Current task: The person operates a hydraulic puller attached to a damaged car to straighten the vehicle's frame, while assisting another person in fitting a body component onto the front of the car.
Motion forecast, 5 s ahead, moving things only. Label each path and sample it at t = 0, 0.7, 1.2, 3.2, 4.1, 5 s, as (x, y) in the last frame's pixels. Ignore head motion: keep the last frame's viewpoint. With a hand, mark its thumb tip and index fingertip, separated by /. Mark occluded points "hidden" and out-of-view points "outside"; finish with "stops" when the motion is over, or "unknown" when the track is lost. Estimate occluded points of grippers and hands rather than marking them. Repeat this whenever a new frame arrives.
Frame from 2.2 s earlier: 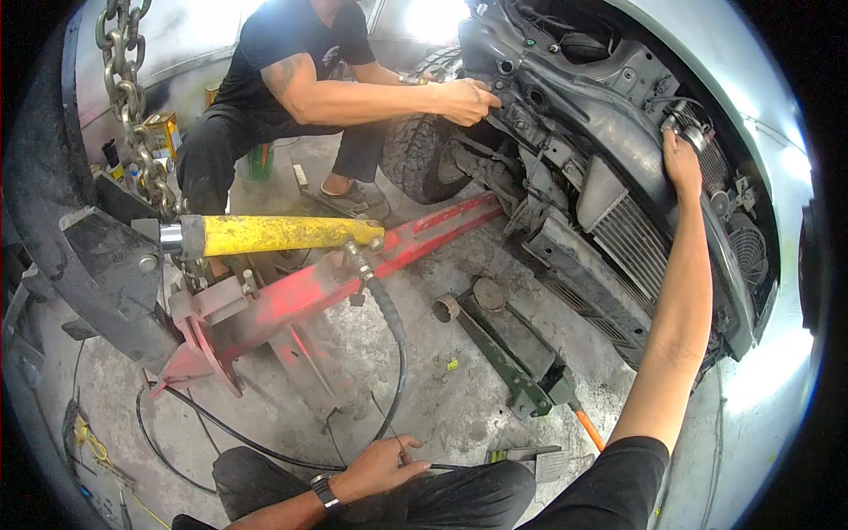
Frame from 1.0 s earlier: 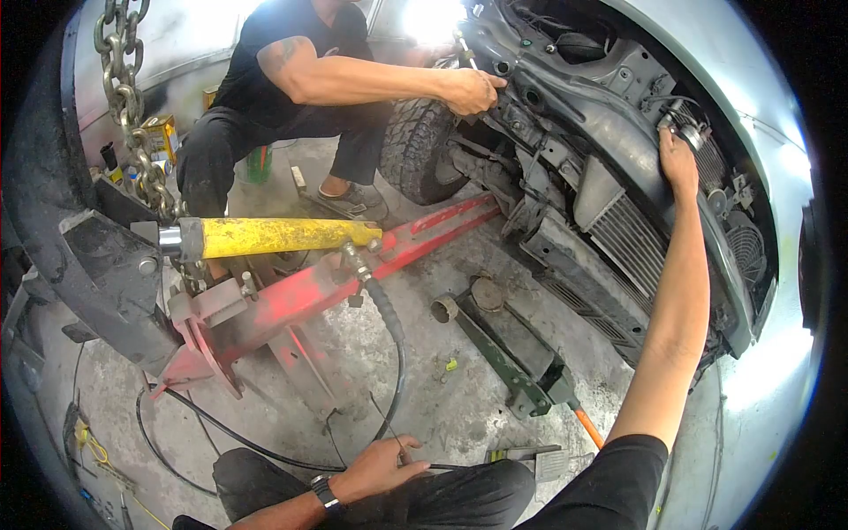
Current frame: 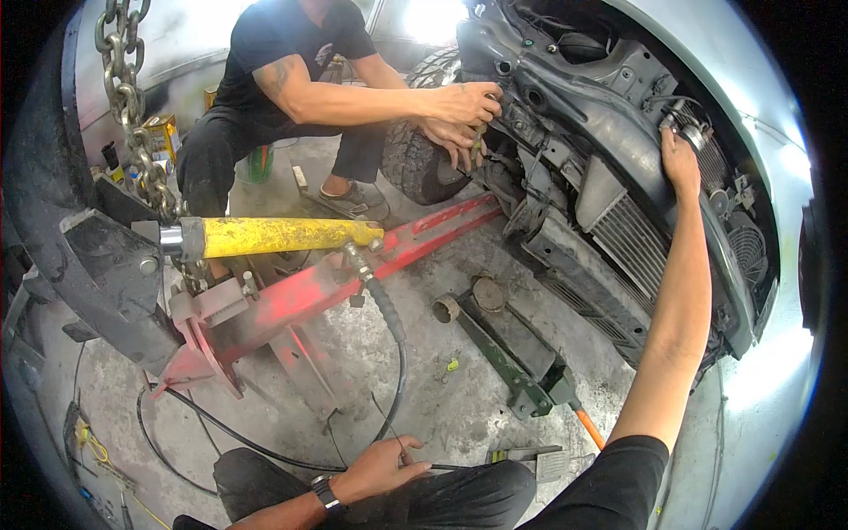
left hand: (428, 467)/(418, 447) (428, 468)/(418, 447) (429, 468)/(417, 447) (483, 468)/(471, 445) (427, 470)/(416, 455) (398, 462)/(403, 442)
right hand: (667, 127)/(671, 137) (667, 127)/(671, 139) (667, 127)/(670, 138) (679, 164)/(680, 169) (661, 128)/(666, 131) (638, 103)/(655, 115)

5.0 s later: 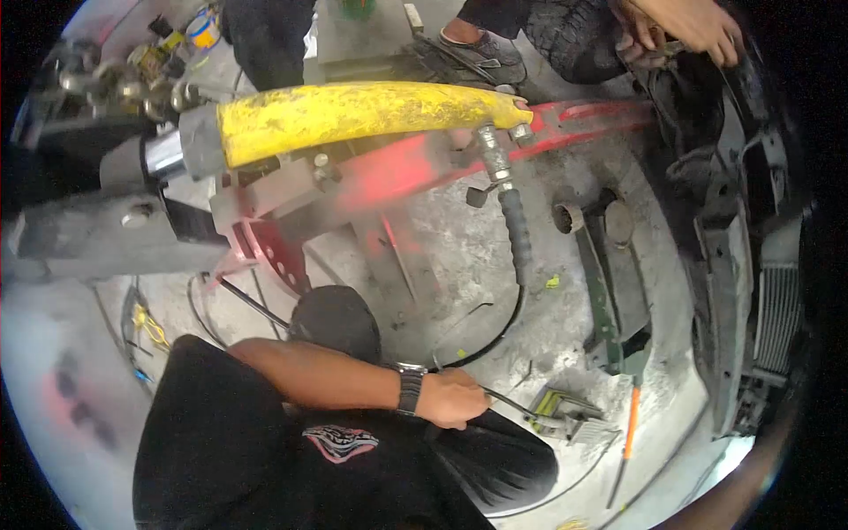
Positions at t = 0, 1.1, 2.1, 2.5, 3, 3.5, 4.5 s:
left hand: (462, 425)/(476, 405) (481, 412)/(490, 394) stops

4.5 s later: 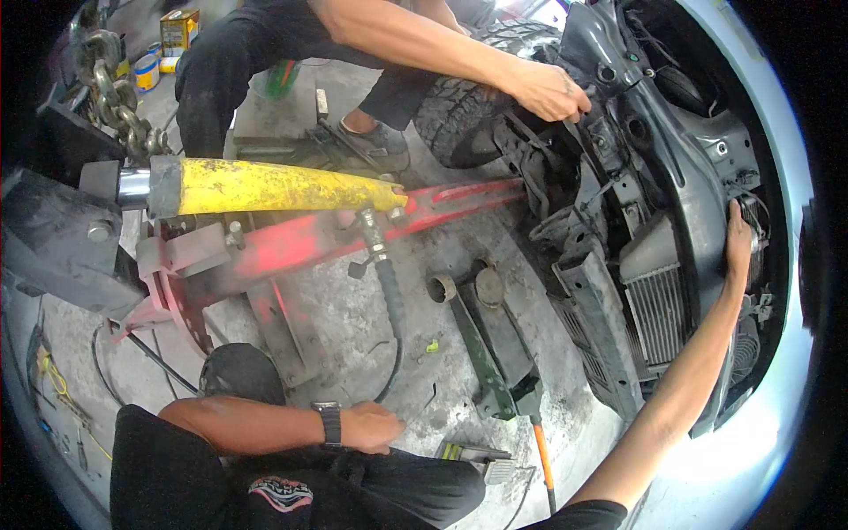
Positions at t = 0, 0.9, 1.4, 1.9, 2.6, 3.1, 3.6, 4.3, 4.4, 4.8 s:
left hand: (384, 452)/(388, 432) (384, 452)/(391, 434) (385, 450)/(393, 431) (387, 449)/(399, 425) (384, 448)/(387, 428) (386, 448)/(388, 430) (384, 449)/(392, 428) (395, 452)/(411, 427) stops
right hand: (734, 202)/(730, 215) (732, 204)/(729, 209) (734, 202)/(730, 215) (734, 201)/(730, 213) (734, 200)/(729, 212) (733, 203)/(730, 208) (734, 202)/(729, 214) (729, 204)/(729, 200) stops

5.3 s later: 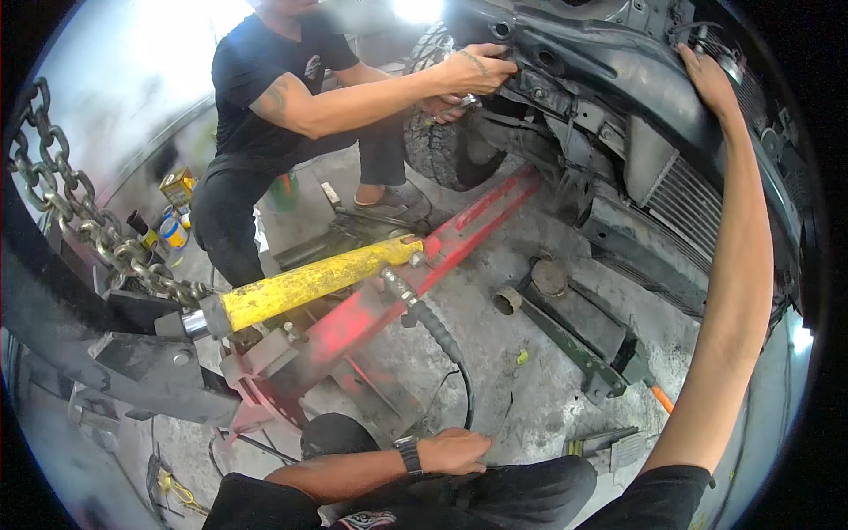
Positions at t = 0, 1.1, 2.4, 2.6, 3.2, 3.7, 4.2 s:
left hand: (482, 468)/(490, 442) (479, 469)/(486, 446) stops
right hand: (680, 46)/(684, 51) (680, 51)/(690, 63) (686, 47)/(693, 62) (683, 44)/(694, 69) (690, 46)/(687, 41) (687, 42)/(692, 42) (680, 45)/(691, 59)

